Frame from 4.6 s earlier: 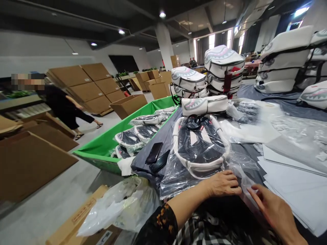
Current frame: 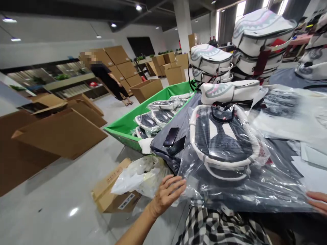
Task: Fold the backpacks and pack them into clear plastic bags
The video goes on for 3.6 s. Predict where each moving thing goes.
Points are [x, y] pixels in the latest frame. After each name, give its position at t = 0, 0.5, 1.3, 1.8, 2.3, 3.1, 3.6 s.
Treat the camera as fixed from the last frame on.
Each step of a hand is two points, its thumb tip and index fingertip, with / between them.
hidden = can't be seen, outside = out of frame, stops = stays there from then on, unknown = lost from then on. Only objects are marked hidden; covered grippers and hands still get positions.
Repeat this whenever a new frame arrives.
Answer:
white and black shark-print backpack: [225, 140] [226, 139] [225, 138] [225, 137] [218, 136] [221, 136] [221, 135]
clear plastic bag: [232, 163] [229, 149] [232, 148] [231, 149] [221, 144] [224, 144] [220, 145]
left hand: [179, 190]/[184, 186] [176, 159]/[182, 165] [222, 168]/[218, 166] [220, 160]/[217, 165] [221, 159]/[216, 166] [221, 160]/[214, 166] [220, 159]/[219, 165]

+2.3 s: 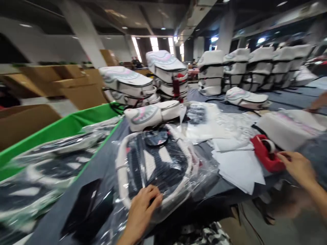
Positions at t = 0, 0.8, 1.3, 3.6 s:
left hand: [164, 193]/[161, 204] [164, 193]/[161, 203] [163, 192]/[163, 199] [140, 207]/[140, 208]
right hand: [280, 155]/[280, 157] [293, 166]/[298, 173] unknown

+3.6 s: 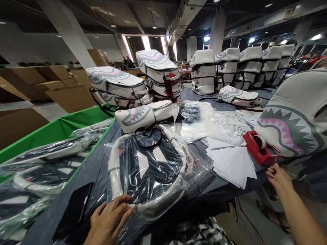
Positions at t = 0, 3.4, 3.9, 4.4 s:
white and black shark-print backpack: [145, 115] hidden [158, 170] [163, 172]

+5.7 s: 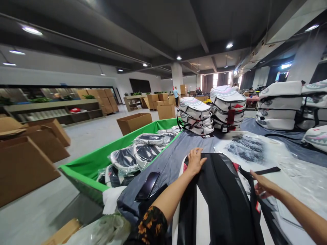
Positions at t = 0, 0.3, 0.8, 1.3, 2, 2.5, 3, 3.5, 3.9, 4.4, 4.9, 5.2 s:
white and black shark-print backpack: [217, 201] [223, 194] [221, 201] [217, 196] [217, 215] [214, 207] [214, 201] [212, 203] [209, 207] [211, 209] [209, 211] [209, 204]
left hand: [204, 158]/[204, 150] [236, 165]/[247, 162] [235, 186]/[235, 182] [221, 215]/[218, 199] [198, 184]/[200, 177] [217, 177]/[209, 166] [215, 187]/[210, 172] [214, 176]/[212, 167] [208, 181]/[211, 182] [211, 213]/[211, 208] [205, 204]/[206, 191] [218, 201]/[212, 183]

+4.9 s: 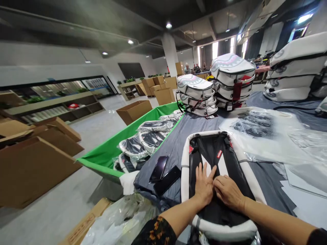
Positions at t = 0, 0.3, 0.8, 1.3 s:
white and black shark-print backpack: [217, 184] [217, 178] [216, 171] [216, 171]
left hand: [214, 180]/[214, 168] [227, 177]/[220, 161] unknown
right hand: [217, 190]/[213, 191] [231, 166]/[227, 165] [242, 139]/[248, 144] [240, 119]/[247, 128]

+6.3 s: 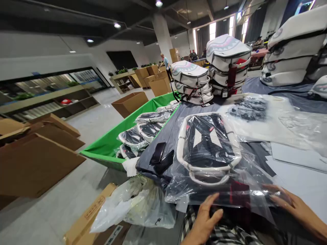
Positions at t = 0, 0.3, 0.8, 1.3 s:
left hand: [220, 209]/[218, 199] [243, 193]/[239, 192] [254, 197]/[250, 203] [260, 212]/[259, 214]
right hand: [269, 190]/[264, 188] [256, 192]/[255, 190] [271, 229]/[260, 220] [271, 240]/[259, 217]

